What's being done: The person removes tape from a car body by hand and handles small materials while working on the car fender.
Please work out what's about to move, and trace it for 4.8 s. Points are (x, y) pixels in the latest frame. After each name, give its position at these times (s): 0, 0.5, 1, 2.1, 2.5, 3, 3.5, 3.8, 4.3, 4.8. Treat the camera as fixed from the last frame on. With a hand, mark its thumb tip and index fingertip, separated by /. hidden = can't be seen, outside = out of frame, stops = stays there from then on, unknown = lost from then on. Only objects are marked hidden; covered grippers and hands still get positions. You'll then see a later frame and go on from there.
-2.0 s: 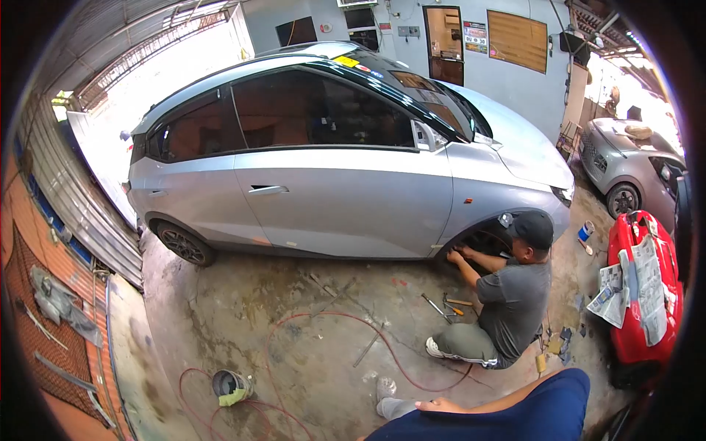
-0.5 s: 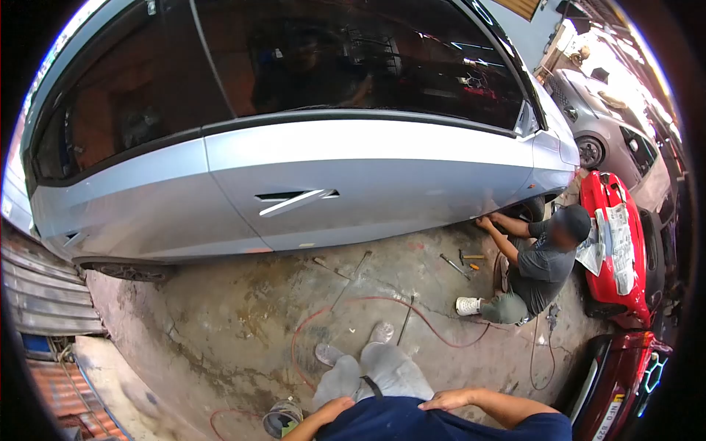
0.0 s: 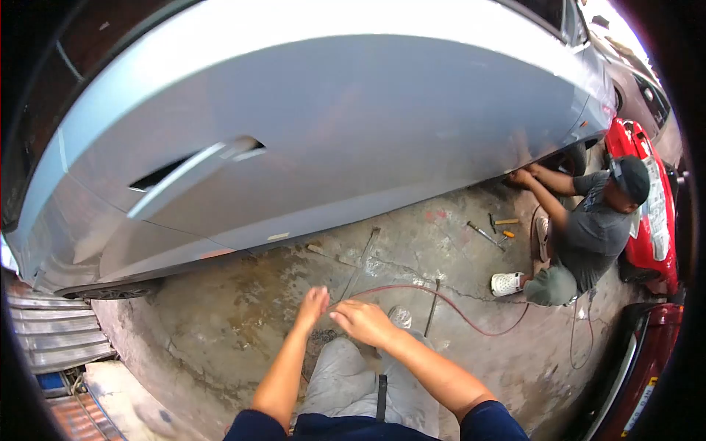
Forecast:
left hand: (326, 289)/(328, 295) (320, 224)/(326, 218) (300, 238)/(305, 232) (336, 224)/(338, 228) (345, 222)/(346, 225) (317, 230)/(319, 230) (311, 232)/(317, 232) (340, 223)/(342, 227) (311, 230)/(314, 231) (318, 259)/(325, 243)
right hand: (336, 317)/(342, 316) (352, 311)/(358, 310) (344, 341)/(353, 340) (350, 335)/(356, 334) (351, 334)/(357, 332) (349, 337)/(355, 333) (355, 331)/(359, 327) (355, 330)/(359, 327) (356, 328)/(360, 325) (356, 342)/(358, 338)

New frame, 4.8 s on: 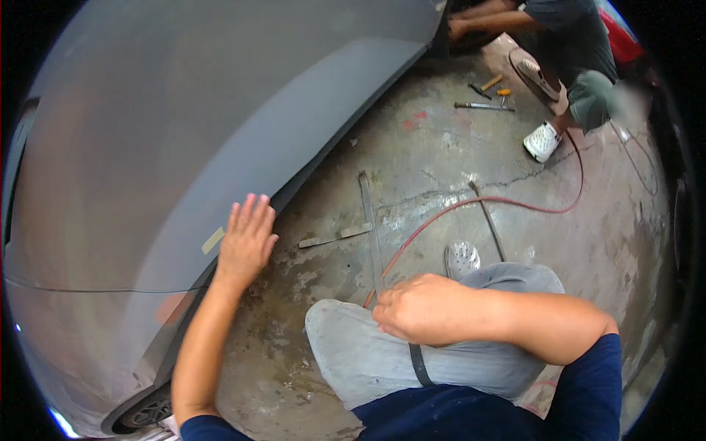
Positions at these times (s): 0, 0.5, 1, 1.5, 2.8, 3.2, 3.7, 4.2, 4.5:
left hand: (273, 235)/(266, 207) (314, 170)/(331, 142) (283, 203)/(300, 172) (261, 254)/(256, 223) (225, 252)/(203, 256) stops
right hand: (392, 327)/(395, 317) (408, 374)/(409, 364) (389, 333)/(386, 324) (372, 323)/(376, 311) (367, 304)/(370, 292) (367, 300)/(370, 289) (370, 294)/(374, 282) stops

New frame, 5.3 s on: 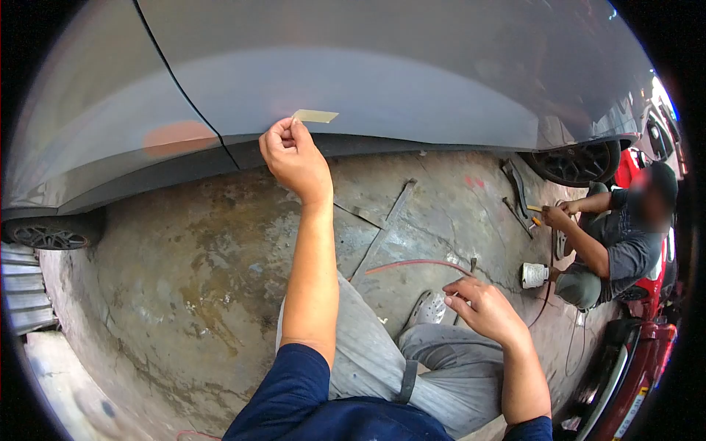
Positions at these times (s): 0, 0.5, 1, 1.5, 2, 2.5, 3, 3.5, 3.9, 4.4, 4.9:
beige masking tape piece: (316, 116) (315, 115) (316, 115) (457, 208) (480, 262) (478, 268) hidden hidden hidden hidden hidden
left hand: (296, 122)/(293, 123) (299, 123)/(290, 123) (305, 122)/(300, 126) (446, 215)/(440, 213) (474, 262)/(478, 249) (195, 119)/(151, 124) (151, 120)/(125, 150) (217, 120)/(175, 141) (132, 144)/(122, 165) (203, 127)/(175, 153) (257, 123)/(214, 141)
right hand: (451, 301)/(450, 292) (452, 303)/(452, 293) (452, 304)/(451, 293) (469, 278)/(482, 234) (474, 270)/(477, 236) (478, 279)/(477, 246) (483, 285)/(484, 252) (476, 284)/(473, 251) (479, 287)/(476, 258) (481, 294)/(479, 266) (476, 294)/(472, 265)

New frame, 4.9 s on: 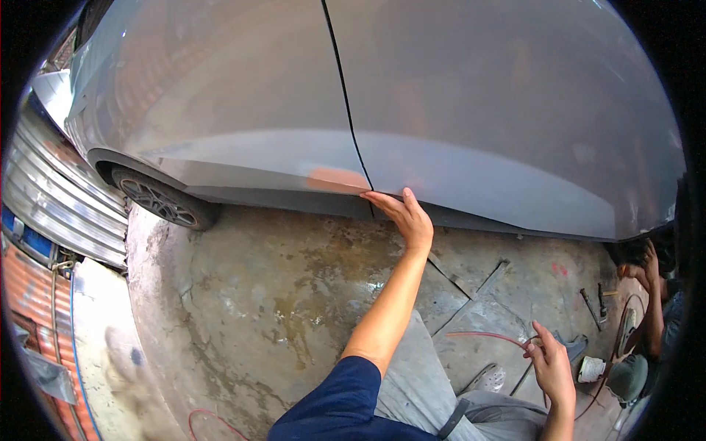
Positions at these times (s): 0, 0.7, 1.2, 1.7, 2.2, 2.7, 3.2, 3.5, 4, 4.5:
beige masking tape piece: hidden hidden (498, 338) (501, 344) (500, 349) (497, 350) (497, 353) (497, 354) (491, 350) (484, 344)
left hand: (404, 188)/(366, 191) (492, 358)/(501, 338) (493, 343)/(498, 335) (497, 347)/(498, 343) (498, 341)/(504, 331) (491, 354)/(503, 331) (491, 359)/(505, 335) (493, 357)/(505, 335) (485, 331)/(492, 331) (476, 327)/(475, 350)
right hand: (532, 349)/(534, 326) (509, 348)/(509, 322) (498, 346)/(499, 327) (496, 348)/(503, 332) (498, 357)/(506, 341) (495, 360)/(499, 348) (496, 360)/(502, 348) (495, 362)/(500, 351) (494, 359)/(497, 342) (488, 355)/(497, 340)

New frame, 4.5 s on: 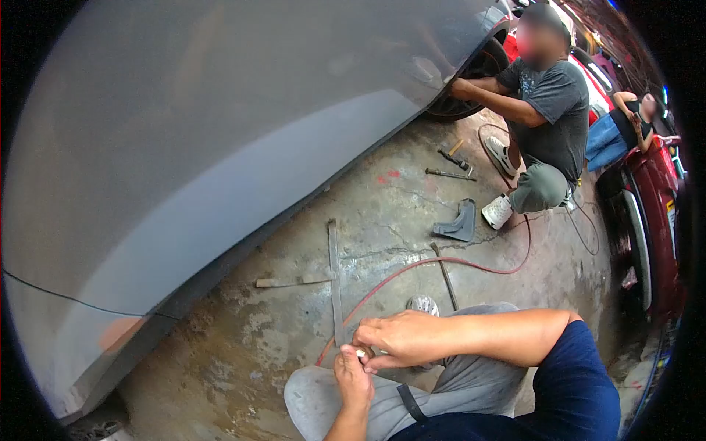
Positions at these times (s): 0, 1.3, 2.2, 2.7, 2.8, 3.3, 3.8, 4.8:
beige masking tape piece: (361, 354) (371, 322) hidden hidden hidden (367, 313) (359, 321) (351, 270)
left hand: (338, 346)/(363, 357) (341, 356)/(372, 342) unknown
right hand: (372, 368)/(367, 345) (371, 327)/(377, 317) (373, 285)/(369, 275) (384, 320)/(378, 311) (390, 331)/(381, 321) (370, 313)/(359, 318) (362, 323)/(350, 327) (343, 269)/(349, 283)

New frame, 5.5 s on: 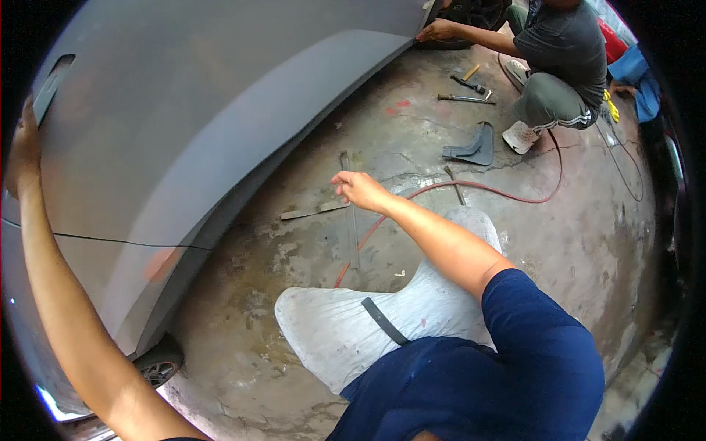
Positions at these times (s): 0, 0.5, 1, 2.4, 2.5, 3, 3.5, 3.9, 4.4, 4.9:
right hand: (339, 189)/(333, 184) (345, 200)/(337, 198) (344, 203)/(335, 200) (339, 206)/(336, 204) stops

